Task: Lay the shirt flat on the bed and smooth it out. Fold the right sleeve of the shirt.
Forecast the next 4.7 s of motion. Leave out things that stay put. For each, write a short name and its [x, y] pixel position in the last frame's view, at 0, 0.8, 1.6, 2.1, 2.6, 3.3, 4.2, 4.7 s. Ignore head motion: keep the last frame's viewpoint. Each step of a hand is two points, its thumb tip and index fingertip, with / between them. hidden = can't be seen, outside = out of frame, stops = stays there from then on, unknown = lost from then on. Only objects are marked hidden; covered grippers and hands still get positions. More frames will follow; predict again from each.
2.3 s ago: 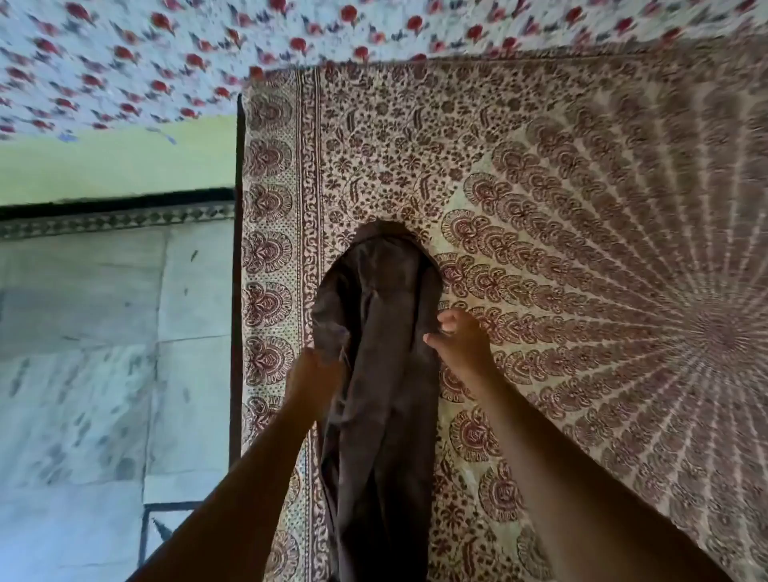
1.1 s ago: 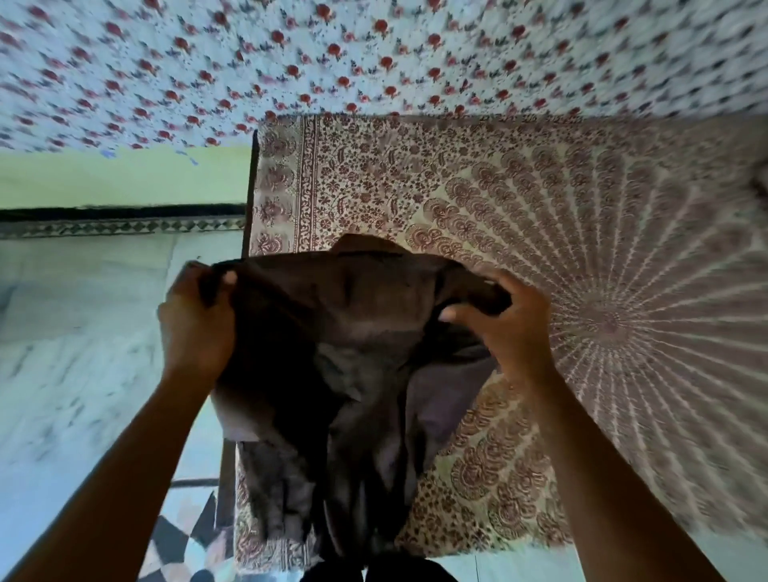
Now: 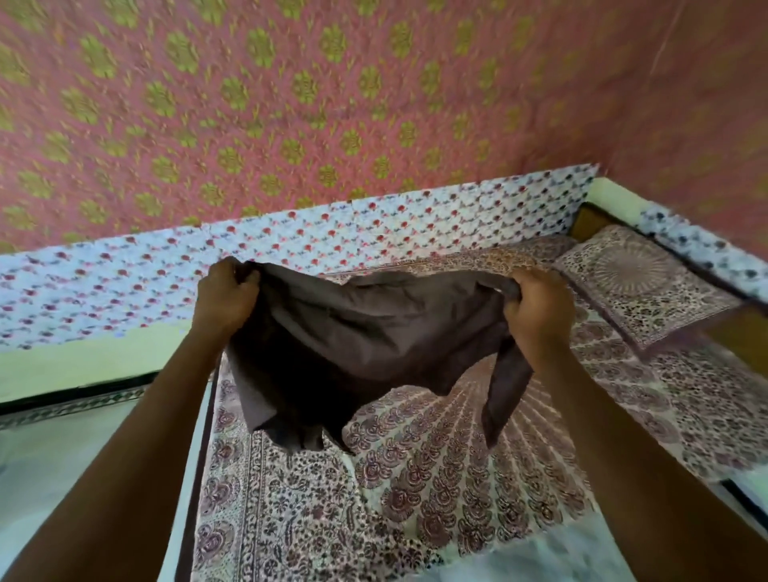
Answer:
dark brown long-sleeved shirt: [366, 342] [462, 387] [423, 360] [420, 382] [419, 384] [419, 384] [419, 378] [461, 336]
left hand: [255, 273]/[249, 280] [361, 290]/[356, 288] [350, 292]/[346, 293] [412, 355]/[400, 345] [432, 424]/[414, 402] [471, 455]/[451, 429] [506, 371]/[490, 355] [525, 335]/[506, 329]
right hand: [514, 289]/[514, 284] [544, 293]/[543, 275] [452, 284]/[453, 272] [425, 356]/[422, 345] [455, 402]/[452, 385] [477, 446]/[473, 424] [532, 382]/[532, 380] [578, 321]/[573, 314]

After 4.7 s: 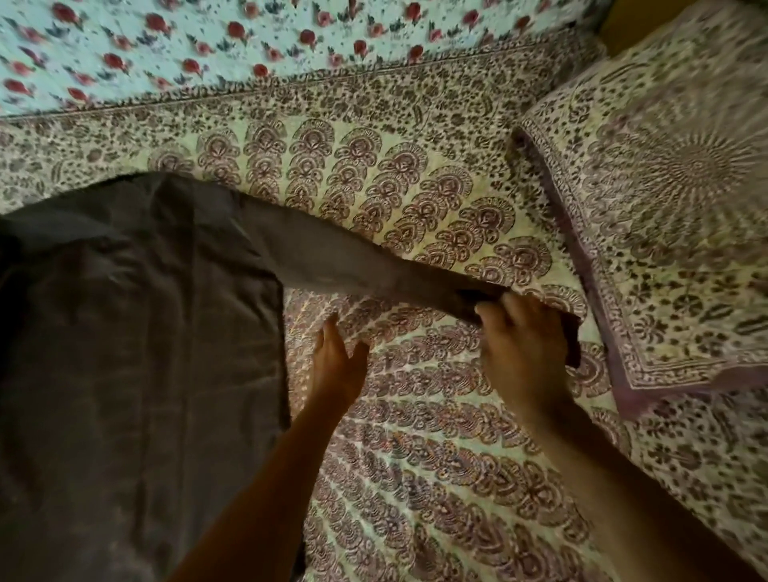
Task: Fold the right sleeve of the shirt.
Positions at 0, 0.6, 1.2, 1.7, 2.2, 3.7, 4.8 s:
dark brown long-sleeved shirt: [144, 372] [173, 350] [219, 299] [127, 413] stops
left hand: [364, 340]/[331, 312] [416, 337]/[390, 288] [436, 265]/[416, 236] [426, 257]/[415, 226] [434, 263]/[414, 225] [274, 291]/[266, 291] [359, 253]/[357, 225]
right hand: [492, 333]/[488, 311] [499, 322]/[523, 313] [555, 258]/[557, 224] [450, 267]/[451, 237] [495, 266]/[516, 240] [303, 253]/[298, 228] [401, 250]/[409, 222]

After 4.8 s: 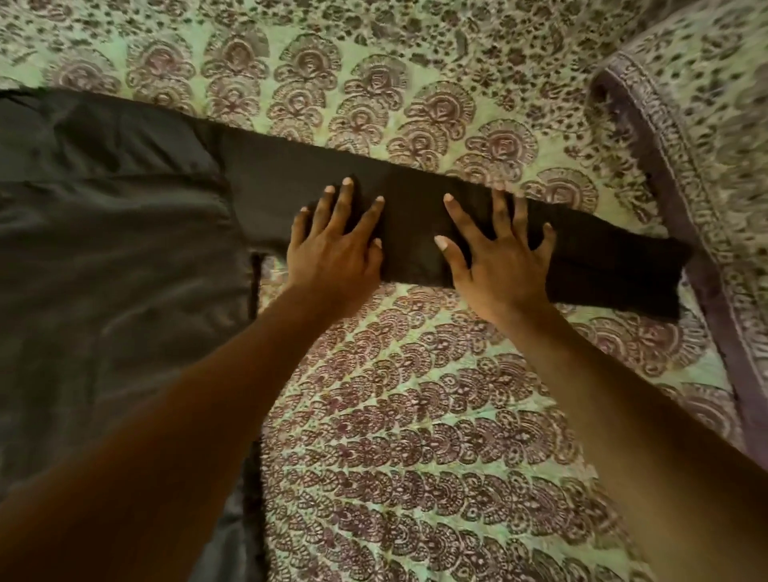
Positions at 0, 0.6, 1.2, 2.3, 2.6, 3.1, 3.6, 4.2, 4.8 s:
left hand: [379, 239]/[377, 195] [448, 252]/[418, 190] [211, 276]/[217, 243] outside [140, 555]/[110, 472] outside outside outside outside
right hand: [445, 237]/[455, 197] [599, 273]/[620, 234] [277, 240]/[274, 200] [150, 387]/[163, 318] [204, 579]/[196, 489] outside/[173, 529] outside outside outside

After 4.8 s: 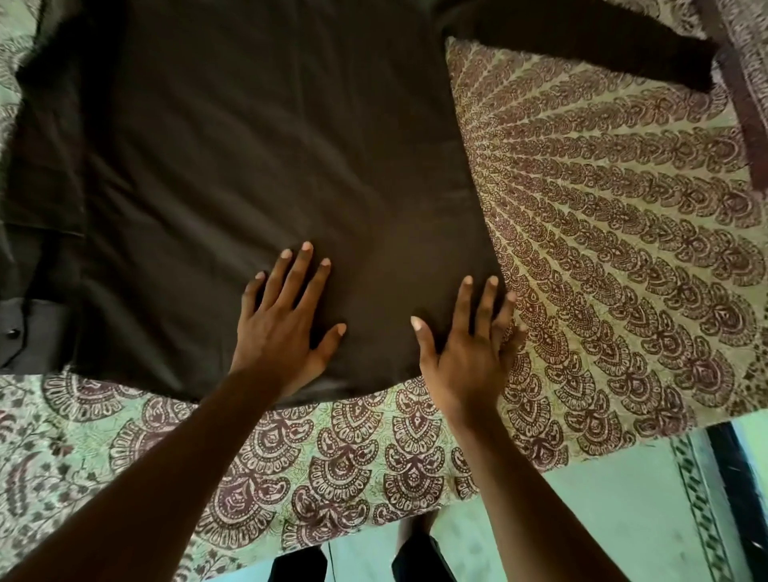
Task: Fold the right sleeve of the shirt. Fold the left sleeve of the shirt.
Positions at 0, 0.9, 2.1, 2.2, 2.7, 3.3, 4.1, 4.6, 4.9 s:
dark brown long-sleeved shirt: [270, 156] [270, 156] [270, 156] [270, 156] [270, 156] [277, 121] [120, 54] [63, 34] [115, 60]
left hand: [340, 323]/[320, 262] [210, 350]/[181, 306] [92, 310]/[92, 259] [83, 300]/[84, 255] [93, 190]/[94, 148] [46, 204]/outside outside outside outside
right hand: [422, 320]/[472, 284] [266, 265]/[284, 213] [169, 289]/[188, 228] [152, 303]/[172, 240] [170, 216]/[197, 169] [138, 205]/[155, 155] outside outside outside

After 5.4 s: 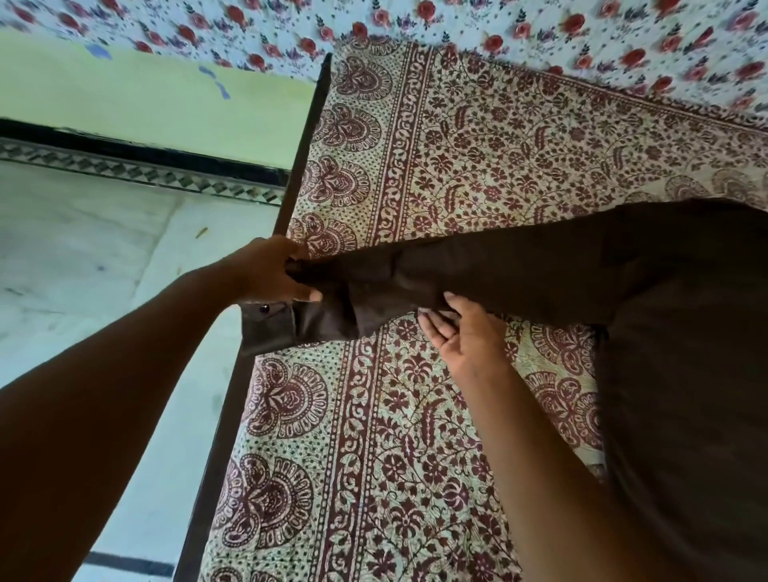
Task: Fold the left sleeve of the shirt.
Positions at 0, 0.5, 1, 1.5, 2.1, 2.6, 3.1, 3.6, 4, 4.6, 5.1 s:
dark brown long-sleeved shirt: [702, 390] [685, 383] [696, 386] [675, 374] [713, 423] stops
left hand: [321, 297]/[306, 271] [280, 268]/[286, 239] [316, 307]/[308, 275] [292, 315]/[290, 309] [338, 327]/[314, 283] [466, 305]/[476, 257] [614, 306]/[616, 275] [640, 292]/[636, 253] [676, 329]/[665, 282] [670, 452]/[655, 391] [662, 440]/[649, 389]
right hand: [434, 301]/[436, 303] [445, 315]/[457, 336] [421, 294]/[452, 266] [416, 305]/[422, 284] [427, 296]/[449, 261] [582, 304]/[614, 280] [639, 317]/[654, 295] [656, 364]/[663, 331] [752, 324]/[757, 300] [705, 371]/[723, 331] [692, 521]/[676, 470]

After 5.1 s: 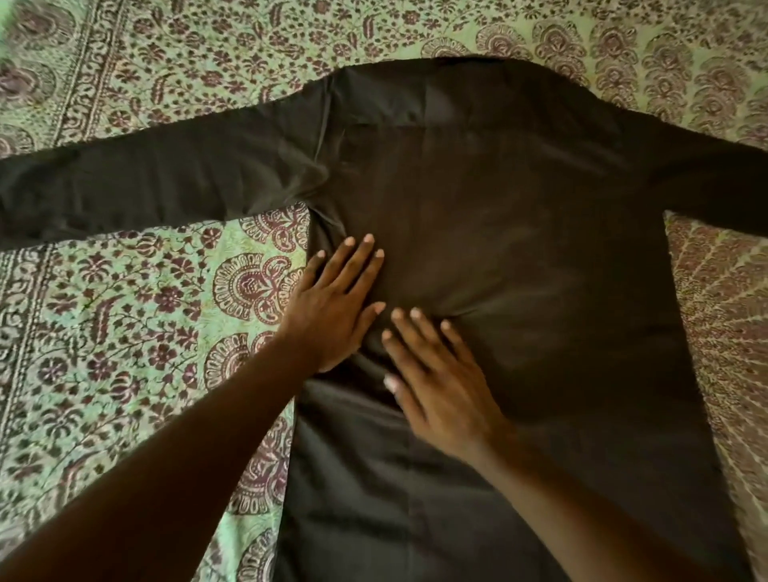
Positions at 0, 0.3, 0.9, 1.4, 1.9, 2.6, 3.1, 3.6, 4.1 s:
left hand: [376, 303]/[371, 255] [337, 407]/[332, 359] [334, 413]/[335, 357] [306, 529]/[279, 473] [319, 530]/[319, 476] [386, 437]/[381, 374] outside/[350, 539] [370, 476]/[358, 407] outside/[416, 576]
right hand: [392, 377]/[391, 331] [350, 267]/[366, 224] [407, 382]/[435, 338] [371, 570]/[390, 498] outside/[402, 525] [393, 513]/[430, 456] [406, 452]/[434, 402] outside/[389, 525] outside/[554, 574]

